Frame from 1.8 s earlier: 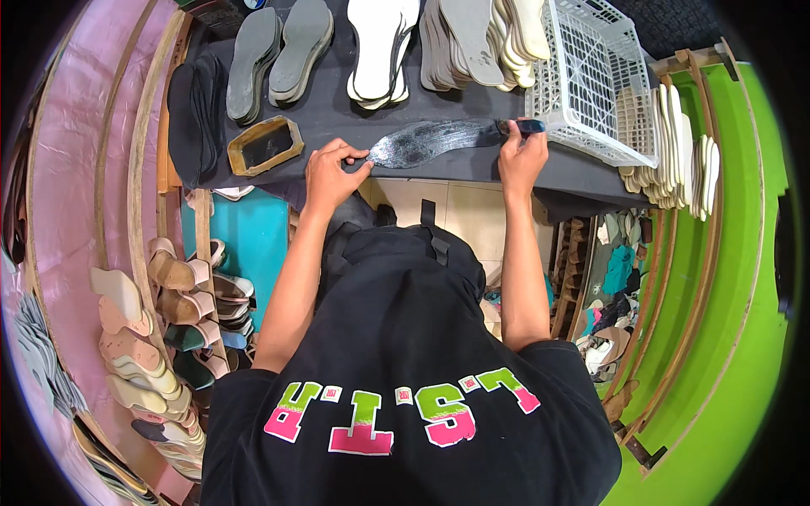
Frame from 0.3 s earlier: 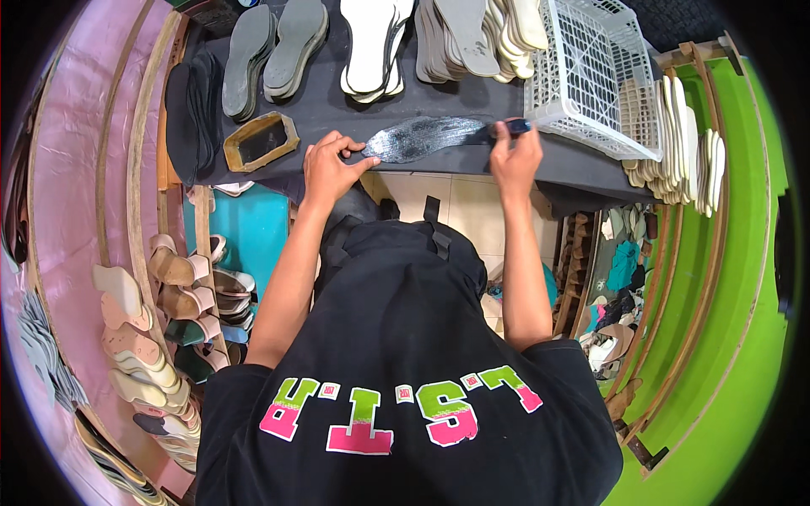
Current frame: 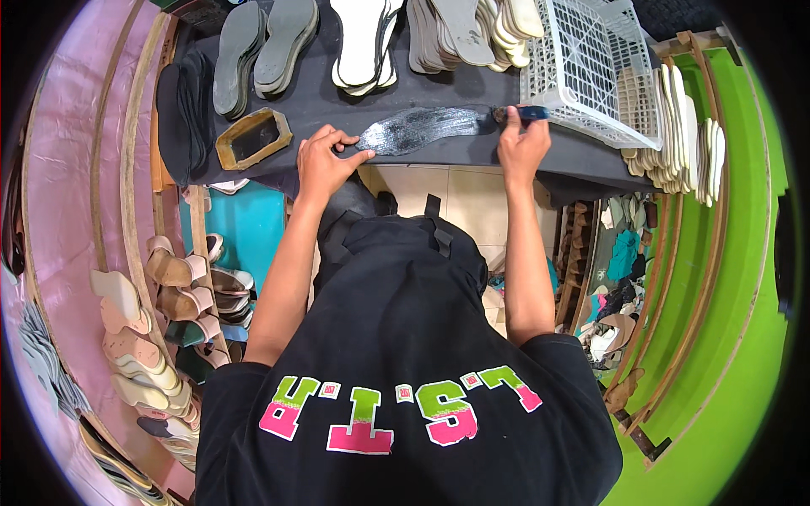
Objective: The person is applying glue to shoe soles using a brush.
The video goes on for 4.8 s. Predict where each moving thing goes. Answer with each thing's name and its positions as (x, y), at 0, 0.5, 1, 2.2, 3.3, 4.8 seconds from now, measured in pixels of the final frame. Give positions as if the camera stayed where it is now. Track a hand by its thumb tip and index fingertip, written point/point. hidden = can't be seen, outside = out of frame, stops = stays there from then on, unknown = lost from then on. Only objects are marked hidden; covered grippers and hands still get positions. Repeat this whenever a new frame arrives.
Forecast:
blue-handled glue brush: (521, 114) (494, 103) (520, 93) (463, 117) (416, 111) (372, 138)
left hand: (372, 156)/(355, 144) (368, 155)/(351, 142) (369, 155)/(353, 143) (367, 155)/(364, 134) (367, 152)/(362, 132) (353, 150)/(351, 134)
right hand: (507, 108)/(513, 112) (491, 97)/(498, 105) (502, 91)/(511, 97) (467, 122)/(469, 116) (412, 110)/(421, 108) (369, 141)/(378, 133)

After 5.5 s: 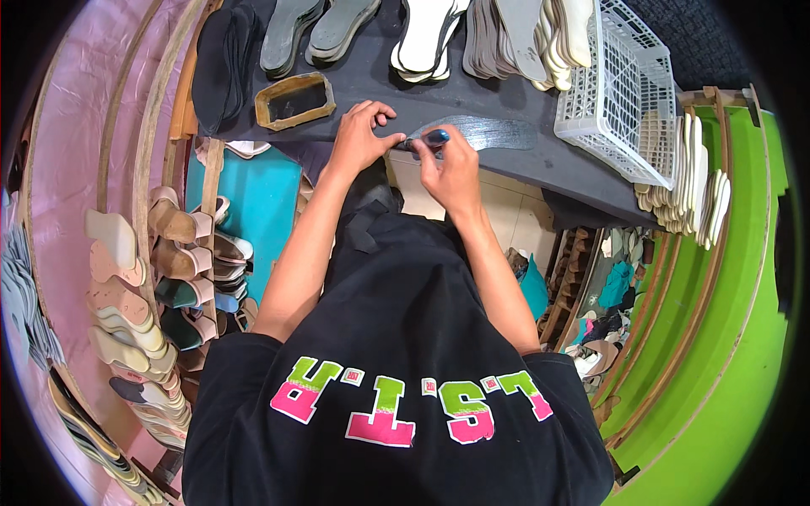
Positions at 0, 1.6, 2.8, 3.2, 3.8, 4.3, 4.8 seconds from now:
blue-handled glue brush: (428, 139) (455, 174) (545, 144) (478, 153) (423, 137) (503, 130) (551, 147)
left hand: (400, 137)/(390, 117) (407, 137)/(395, 116) (409, 154)/(406, 131) stops
right hand: (419, 143)/(428, 140) (448, 174)/(448, 166) (533, 139)/(536, 142) (475, 149)/(480, 145) (449, 140)/(450, 132) (500, 131)/(508, 128) (540, 142)/(545, 143)

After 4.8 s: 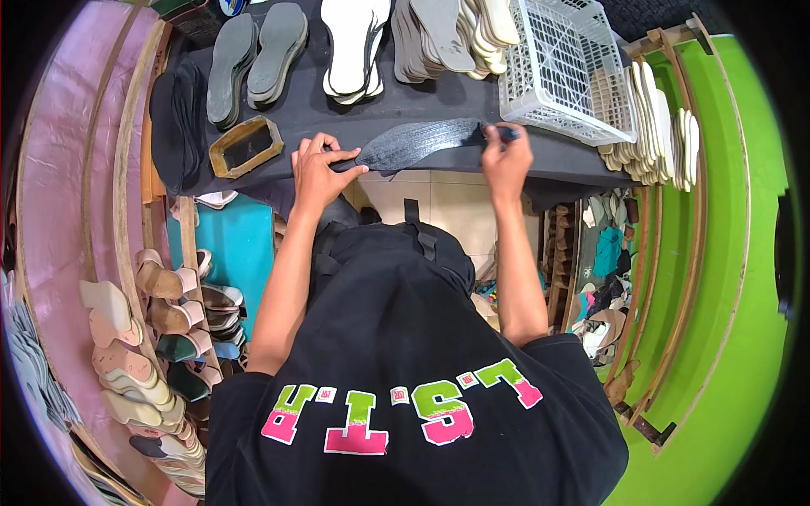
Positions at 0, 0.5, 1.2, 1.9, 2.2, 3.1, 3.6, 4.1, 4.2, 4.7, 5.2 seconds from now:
blue-handled glue brush: (500, 133) (508, 128) (443, 136) (394, 145) (467, 130) (419, 154) (377, 166) (380, 150) (373, 148) (356, 167) (366, 175)
left hand: (364, 172)/(356, 152) (364, 172)/(357, 152) (364, 172)/(358, 151) (366, 174)/(360, 154) (367, 176)/(360, 157) (359, 178)/(353, 158) (357, 176)/(350, 156) (366, 174)/(351, 166) (366, 174)/(351, 168) (366, 172)/(338, 174) (368, 171)/(360, 155)
right hand: (488, 131)/(493, 130) (493, 122)/(500, 125) (438, 143)/(439, 133) (388, 145)/(393, 138) (462, 133)/(465, 126) (419, 155)/(424, 148) (385, 165)/(388, 156) (391, 152)/(391, 142) (379, 148)/(382, 141) (366, 165)/(362, 156) (381, 171)/(379, 156)

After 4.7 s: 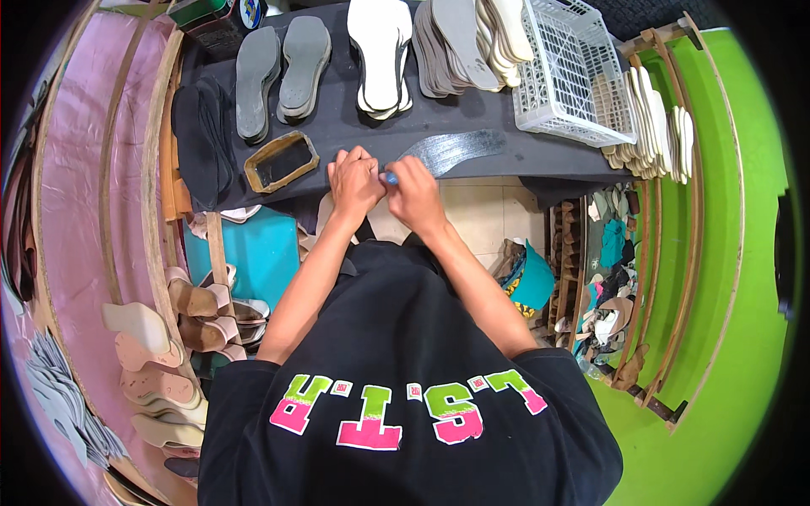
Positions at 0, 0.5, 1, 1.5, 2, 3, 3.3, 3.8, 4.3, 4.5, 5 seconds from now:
blue-handled glue brush: (390, 178) (399, 186) (425, 180) (464, 159) (498, 141) (525, 142) (451, 164) (403, 150) (298, 149) (306, 140) (314, 135)
left hand: (394, 182)/(368, 185) (397, 181)/(389, 166) stops
right hand: (399, 177)/(395, 168) (412, 182)/(411, 168) (428, 175)/(429, 168) (460, 155)/(466, 154) (494, 146)/(496, 140) (515, 134)/(517, 140) (455, 167)/(455, 156) (394, 150)/(400, 146) (302, 151)/(309, 140) (307, 145)/(314, 128) (374, 136)/(378, 115)

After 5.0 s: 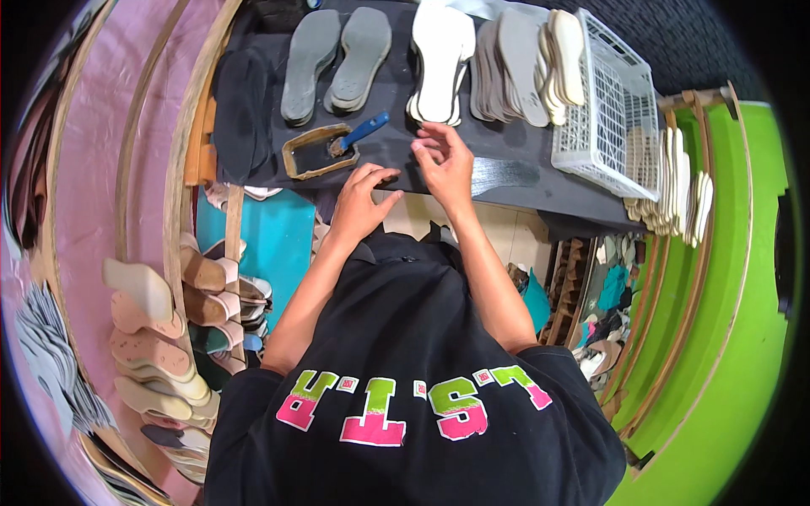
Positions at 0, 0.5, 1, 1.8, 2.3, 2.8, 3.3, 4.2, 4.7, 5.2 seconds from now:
black shoe sole: (485, 173) (469, 177) (467, 179) (516, 166) (603, 143) (588, 81) (564, 73) (557, 73) (547, 76) (581, 75)
left hand: (399, 197)/(396, 173) (438, 203)/(433, 163) (430, 204)/(423, 167) (489, 188)/(471, 142) (595, 104)/(581, 92) (594, 36)/(587, 35) (563, 31)/(555, 28) (564, 27)/(552, 26) (578, 18)/(585, 18) (583, 70)/(573, 51)
right hand: (416, 145)/(424, 125) (503, 189)/(498, 155) (497, 191)/(498, 159) (530, 202)/(544, 167) (610, 182)/(607, 160) (606, 98)/(595, 92) (576, 87)/(573, 72) (562, 86)/(557, 72) (560, 84)/(556, 71) (590, 106)/(593, 82)

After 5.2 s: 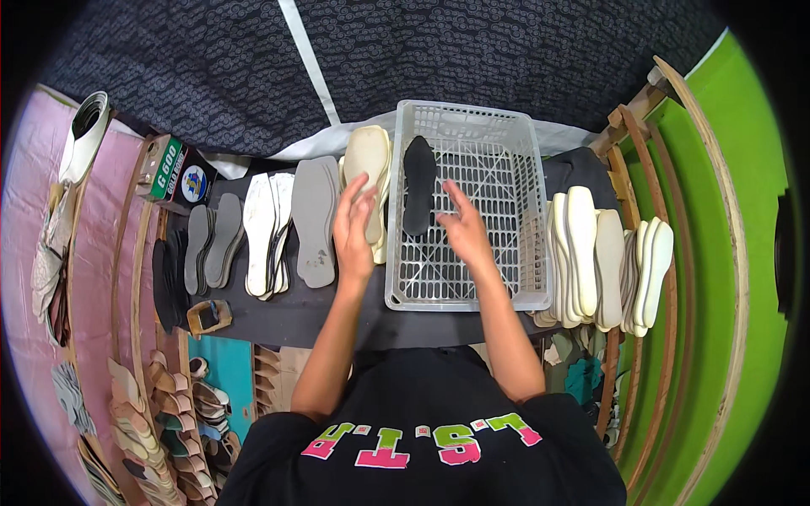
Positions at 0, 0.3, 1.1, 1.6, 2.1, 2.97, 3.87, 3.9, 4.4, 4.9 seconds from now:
black shoe sole: (165, 285) (165, 285) (165, 285) (165, 285) (165, 285) (168, 281) (204, 298) (210, 303) (319, 315) (314, 312)
left hand: (363, 201)/(364, 177) (339, 282)/(336, 259) (299, 318)/(300, 307) (201, 324)/(197, 318) (192, 322)/(173, 313) (180, 314)/(174, 307) (193, 332)/(190, 313) (198, 335)/(194, 313) (287, 330)/(283, 304) (286, 326)/(274, 300)
right hand: (438, 218)/(448, 180) (396, 261)/(395, 231) (329, 313)/(322, 301) (215, 312)/(203, 304) (193, 310)/(188, 290) (192, 305)/(192, 280) (229, 276)/(234, 246) (243, 280)/(247, 250) (373, 315)/(377, 298) (368, 320)/(369, 305)

